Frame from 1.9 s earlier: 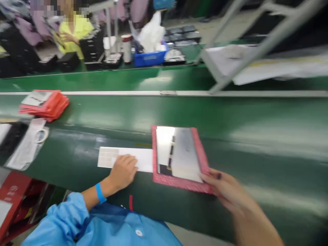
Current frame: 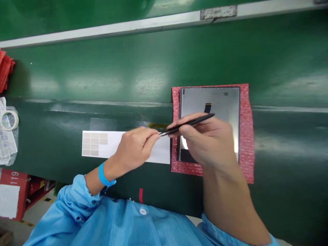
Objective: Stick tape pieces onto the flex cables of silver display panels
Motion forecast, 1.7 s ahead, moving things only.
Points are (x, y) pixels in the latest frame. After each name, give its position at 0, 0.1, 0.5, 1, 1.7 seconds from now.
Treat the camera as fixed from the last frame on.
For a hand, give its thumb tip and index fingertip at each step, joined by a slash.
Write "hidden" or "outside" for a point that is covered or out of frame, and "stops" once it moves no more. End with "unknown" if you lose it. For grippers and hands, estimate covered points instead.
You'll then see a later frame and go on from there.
black tweezers: (187, 124) (190, 113) (180, 109) (181, 109) (179, 108)
left hand: (156, 134)/(159, 136) (150, 128)/(151, 124) (151, 128)/(150, 121) stops
right hand: (176, 124)/(175, 124) (177, 114)/(179, 114) (169, 110)/(172, 111) (170, 111)/(172, 109) (166, 111)/(169, 111)

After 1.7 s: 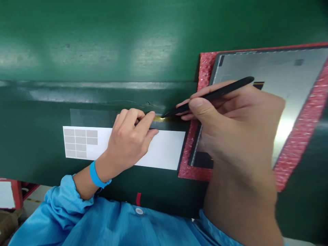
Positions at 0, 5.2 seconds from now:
black tweezers: (209, 97) (321, 172)
left hand: (158, 127)/(154, 115) (196, 171)/(198, 164)
right hand: (184, 101)/(189, 100) (285, 163)/(302, 166)

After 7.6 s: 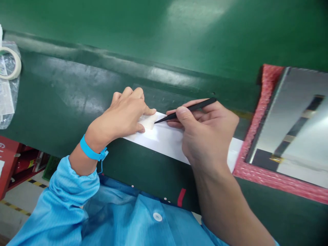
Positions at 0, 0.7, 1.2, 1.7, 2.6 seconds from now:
black tweezers: (186, 111) (183, 111) (184, 113) outside outside
gray tape piece: (149, 125) (148, 125) (151, 127) outside outside
left hand: (139, 128)/(154, 116) (139, 128)/(153, 116) (138, 131)/(154, 115) (198, 122)/(211, 113) (286, 142)/(290, 153)
right hand: (175, 107)/(181, 109) (171, 107)/(177, 110) (175, 109)/(180, 111) outside outside

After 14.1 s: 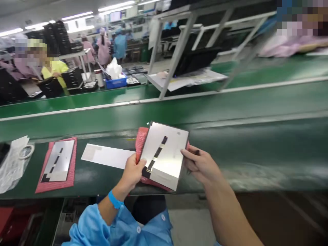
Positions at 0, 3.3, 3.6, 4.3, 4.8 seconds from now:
silver display panel with red bubble sleeve: (163, 155) (158, 139) stops
black tweezers: hidden (146, 127) (139, 130) stops
left hand: (150, 158)/(151, 157) (121, 141)/(124, 140) (125, 144)/(126, 141) (127, 145)/(128, 142) (128, 145)/(128, 142)
right hand: (185, 146)/(184, 149) (142, 127)/(143, 129) (134, 129)/(136, 131) (134, 132)/(137, 134) (136, 133)/(137, 134)

